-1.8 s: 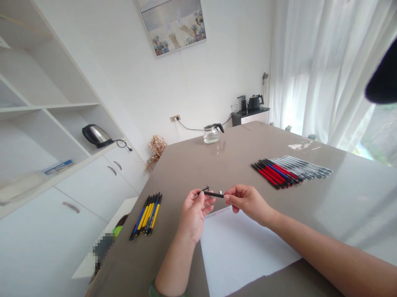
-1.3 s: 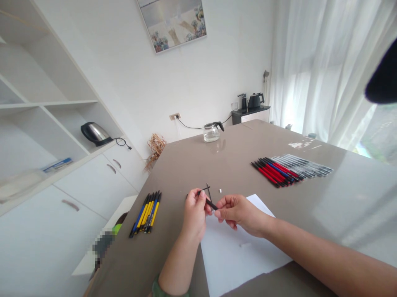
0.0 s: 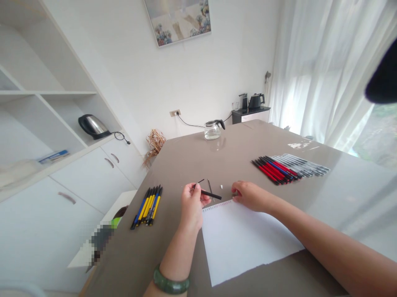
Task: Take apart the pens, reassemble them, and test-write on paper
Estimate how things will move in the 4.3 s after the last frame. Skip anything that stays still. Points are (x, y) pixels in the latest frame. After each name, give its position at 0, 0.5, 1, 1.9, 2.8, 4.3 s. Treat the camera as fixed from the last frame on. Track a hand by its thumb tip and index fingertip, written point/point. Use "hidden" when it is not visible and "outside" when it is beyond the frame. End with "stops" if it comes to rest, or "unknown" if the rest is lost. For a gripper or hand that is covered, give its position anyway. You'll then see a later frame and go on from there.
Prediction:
black pen barrel: (211, 195) (211, 195) (214, 199) (221, 202) (253, 173) (253, 173)
black pen cap with clip: (236, 195) hidden hidden (242, 180) stops
left hand: (201, 184)/(198, 186) (201, 184)/(199, 186) (205, 185)/(204, 187) (213, 187)/(213, 191) (253, 245)/(255, 221) (253, 254)/(254, 224)
right hand: (237, 198)/(234, 196) (234, 189)/(235, 190) (225, 175)/(227, 179) (246, 181)/(249, 184) (259, 178)/(261, 180) (253, 202)/(256, 208)

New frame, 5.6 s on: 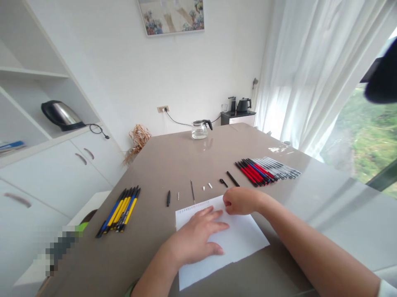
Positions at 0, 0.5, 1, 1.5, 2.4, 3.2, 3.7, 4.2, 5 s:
black pen barrel: (233, 179) (233, 179) (231, 177) (208, 185) (197, 202) (194, 201) (197, 200) (200, 199) (184, 197)
white pen plunger: (210, 186) (210, 186) (210, 186) (210, 186) (210, 186) (209, 189) (208, 192) (206, 193) hidden
left hand: (225, 258)/(231, 227) (225, 260)/(231, 227) (224, 260)/(230, 228) (207, 202)/(207, 191) (200, 196)/(200, 203) (202, 200)/(204, 202) (205, 202)/(208, 201) (207, 202)/(208, 206) (186, 190)/(185, 178)
right hand: (232, 209)/(232, 212) (238, 172)/(241, 178) (234, 182)/(239, 183) (215, 192)/(217, 197) (226, 177)/(225, 180) (209, 184)/(210, 184) (212, 189)/(209, 187) (211, 195)/(202, 192) (212, 187)/(210, 191)

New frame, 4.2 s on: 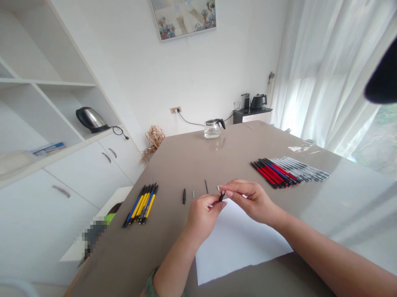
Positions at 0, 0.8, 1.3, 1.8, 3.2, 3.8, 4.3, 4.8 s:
black pen barrel: (221, 198) (205, 195) (211, 199) (226, 191) (222, 187) (228, 193) (211, 187) (214, 189)
left hand: (225, 202)/(226, 206) (204, 189)/(201, 177) (208, 190)/(208, 188) (222, 202)/(222, 206) (218, 197)/(218, 190) (227, 207)/(228, 202) (215, 195)/(219, 195) (219, 199)/(220, 197)
right hand: (230, 195)/(220, 192) (231, 187)/(227, 190) (224, 210)/(219, 195) (234, 180)/(230, 181) (241, 177)/(234, 176) (236, 184)/(232, 184) (239, 175)/(234, 176) (245, 173)/(242, 175)

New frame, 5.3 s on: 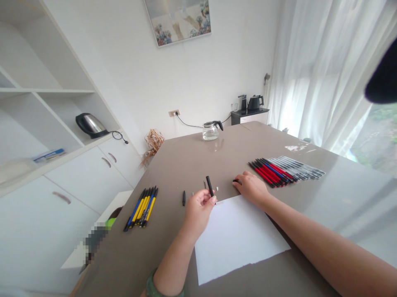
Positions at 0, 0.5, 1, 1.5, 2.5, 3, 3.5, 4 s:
black pen barrel: (210, 188) (203, 187) (200, 187) (199, 189) (203, 189) (204, 190) (200, 186) (204, 187)
black pen cap with clip: (236, 181) (234, 178) (216, 200) (217, 194) (217, 198) (217, 198) hidden hidden
left hand: (216, 198)/(216, 193) (211, 193)/(210, 192) (209, 192)/(207, 191) (209, 192)/(208, 189) (211, 193)/(210, 193) (214, 194)/(213, 195) (207, 193)/(206, 191) (208, 196)/(208, 192)
right hand: (235, 182)/(237, 183) (234, 181)/(229, 178) (221, 199)/(221, 199) (220, 198)/(222, 200) (220, 200)/(218, 199) (220, 200)/(220, 200) (227, 183)/(228, 187) (216, 188)/(217, 189)

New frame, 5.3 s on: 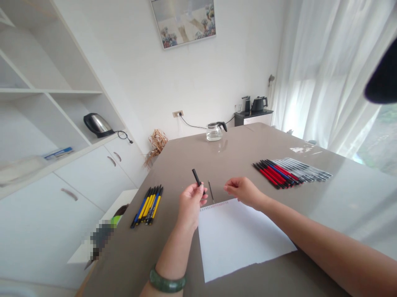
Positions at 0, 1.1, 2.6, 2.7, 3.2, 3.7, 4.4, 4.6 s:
black pen barrel: (197, 179) (214, 191) (185, 178) (185, 178) (191, 180) (208, 187) (214, 190) (214, 190)
thin pen ink refill: (211, 191) (233, 169) (187, 163) (187, 163) (194, 165) (220, 176) (228, 180) (228, 180)
small metal pen spring: hidden hidden (196, 196) (196, 196) (214, 184) (239, 169) (240, 171) (237, 173)
left hand: (204, 186)/(205, 184) (217, 196)/(216, 193) (189, 184)/(187, 181) (189, 184)/(188, 182) (194, 186)/(193, 184) (209, 193)/(209, 191) (214, 195)/(215, 192) (215, 196)/(215, 193)
right hand: (226, 187)/(226, 192) (234, 171)/(235, 167) (206, 194)/(207, 196) (199, 193)/(202, 194) (203, 192)/(203, 191) (242, 168)/(240, 167) (246, 170)/(243, 170) (243, 173)/(240, 173)

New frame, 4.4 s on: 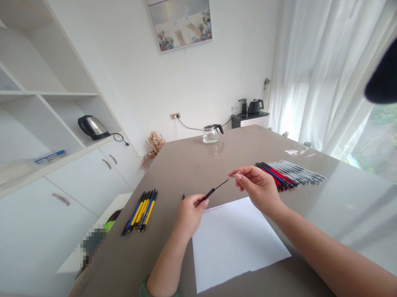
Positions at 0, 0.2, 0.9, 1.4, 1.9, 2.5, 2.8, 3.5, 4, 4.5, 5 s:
black pen barrel: (207, 196) (207, 195) (202, 192) (164, 183) (173, 185) (203, 194) (205, 195) (212, 197) (215, 198) stops
black pen grip section: (184, 197) (184, 197) (184, 197) (177, 206) (191, 185) (242, 170) (239, 173) (231, 184) (230, 187) stops
thin pen ink refill: (221, 185) (221, 185) (212, 180) (167, 167) (178, 169) (216, 185) (219, 186) hidden hidden hidden hidden
small metal pen spring: (231, 177) (229, 179) (215, 176) (168, 160) (180, 163) (222, 181) (225, 183) hidden hidden hidden hidden
left hand: (207, 201)/(208, 198) (208, 202)/(208, 198) (203, 199)/(204, 196) (168, 190)/(168, 186) (175, 191)/(177, 188) (202, 200)/(204, 198) (204, 200)/(206, 198) (210, 202)/(213, 204) (213, 203)/(215, 206) (213, 202)/(215, 204) (215, 205)/(214, 204)
right hand: (238, 176)/(235, 175) (235, 179)/(232, 178) (225, 188)/(224, 189) (182, 200)/(191, 202) (195, 187)/(197, 191) (242, 175)/(244, 171) (239, 179)/(241, 174) (231, 187)/(231, 186) (236, 181)/(227, 186) (234, 181)/(227, 188) (232, 184)/(226, 191)

